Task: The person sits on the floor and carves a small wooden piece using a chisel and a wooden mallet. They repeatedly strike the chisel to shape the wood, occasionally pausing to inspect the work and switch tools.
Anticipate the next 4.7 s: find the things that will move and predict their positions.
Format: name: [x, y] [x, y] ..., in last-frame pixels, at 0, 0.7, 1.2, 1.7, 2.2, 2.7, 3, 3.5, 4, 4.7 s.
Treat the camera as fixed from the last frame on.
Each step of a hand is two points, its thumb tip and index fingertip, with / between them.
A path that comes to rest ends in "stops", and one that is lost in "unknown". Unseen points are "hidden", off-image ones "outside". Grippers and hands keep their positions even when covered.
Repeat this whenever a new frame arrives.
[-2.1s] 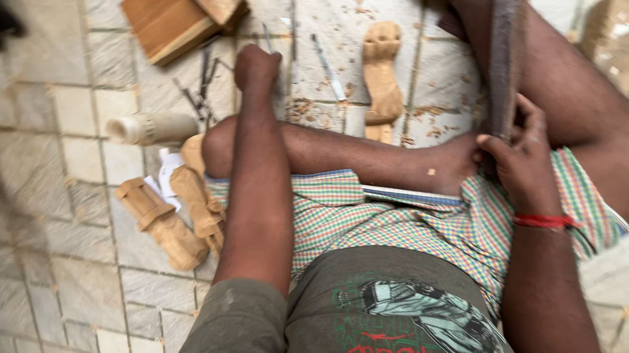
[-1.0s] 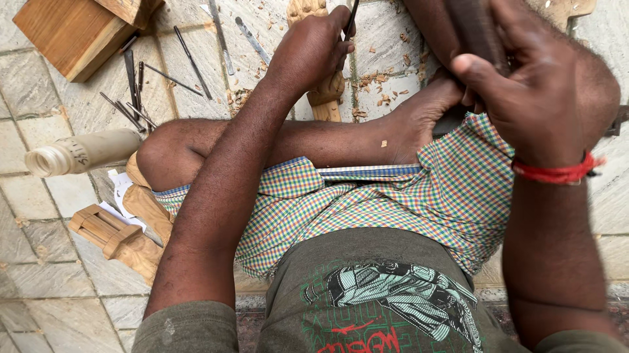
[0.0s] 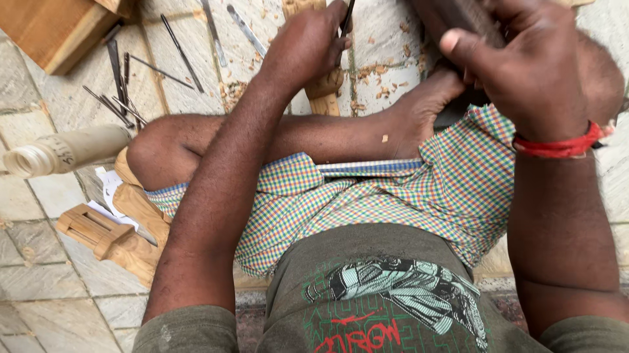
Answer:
long dark wooden mallet: [457, 22] [465, 22] [433, 14] [450, 24] [472, 30] [456, 25] [450, 21] [467, 23] [437, 23] [429, 23]
thin dark metal chisel: [348, 18] [346, 24] [341, 20] [320, 15] [352, 20] [352, 20] [350, 18] [347, 21] [347, 25] [332, 25]
left hand: [350, 42]/[341, 22] [348, 46]/[340, 23] [346, 43]/[337, 30] [332, 33]/[324, 16] [353, 36]/[351, 18] [352, 35]/[352, 13] [349, 36]/[347, 7] [347, 40]/[345, 13] [346, 43]/[343, 18] [338, 49]/[329, 33]
right hand: [444, 51]/[455, 8] [438, 45]/[451, 17] [427, 48]/[440, 14] [436, 51]/[441, 13] [464, 53]/[473, 14] [448, 50]/[458, 25] [452, 47]/[466, 30] [449, 43]/[466, 35] [443, 44]/[464, 29] [435, 54]/[446, 18]

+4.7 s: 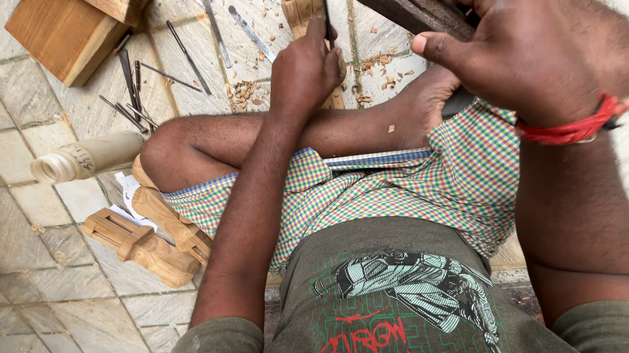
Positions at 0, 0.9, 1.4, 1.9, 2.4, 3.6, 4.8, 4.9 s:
long dark wooden mallet: [418, 16] [459, 17] [439, 15] [452, 14] [420, 15] [379, 23] [412, 15] [401, 29]
thin dark metal chisel: [327, 24] [341, 20] [338, 21] [333, 25] [324, 30] [315, 31] [206, 48] [207, 46]
left hand: [335, 49]/[325, 33] [344, 38]/[342, 18] [341, 40]/[339, 15] [339, 42]/[334, 24] [332, 51]/[326, 37] [332, 49]/[318, 35] [221, 71]/[219, 66] [225, 63]/[219, 60]
right hand: [426, 47]/[436, 10] [446, 37]/[453, 17] [434, 40]/[456, 26] [421, 35]/[461, 20] [420, 43]/[453, 29] [396, 54]/[412, 22] [446, 76]/[441, 38] [440, 82]/[434, 50]

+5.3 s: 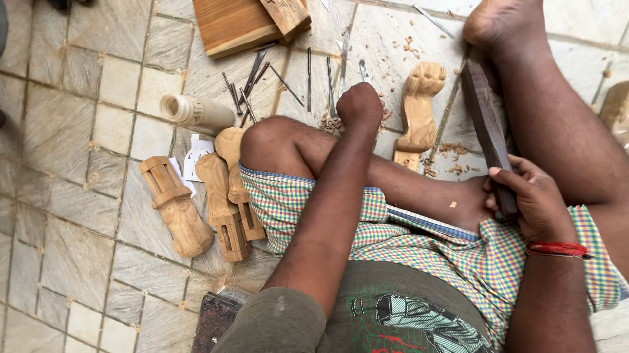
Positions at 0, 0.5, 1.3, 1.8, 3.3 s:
long dark wooden mallet: [489, 135] [524, 123] [614, 126] [617, 123] [554, 133]
flat steel chisel: [365, 76] [387, 69] [442, 90] [412, 79] [479, 102]
carved wooden paw-shaped leg: [419, 113] [419, 113] [424, 98] [416, 109] [407, 128]
left hand: [377, 100]/[367, 101] [372, 95]/[365, 84] [428, 132]/[407, 103] [409, 94]/[409, 97] [454, 120]/[456, 112]
right hand: [495, 172]/[491, 162] [517, 180]/[516, 165] [554, 202]/[558, 173] [557, 197]/[565, 171] [524, 155]/[574, 118]

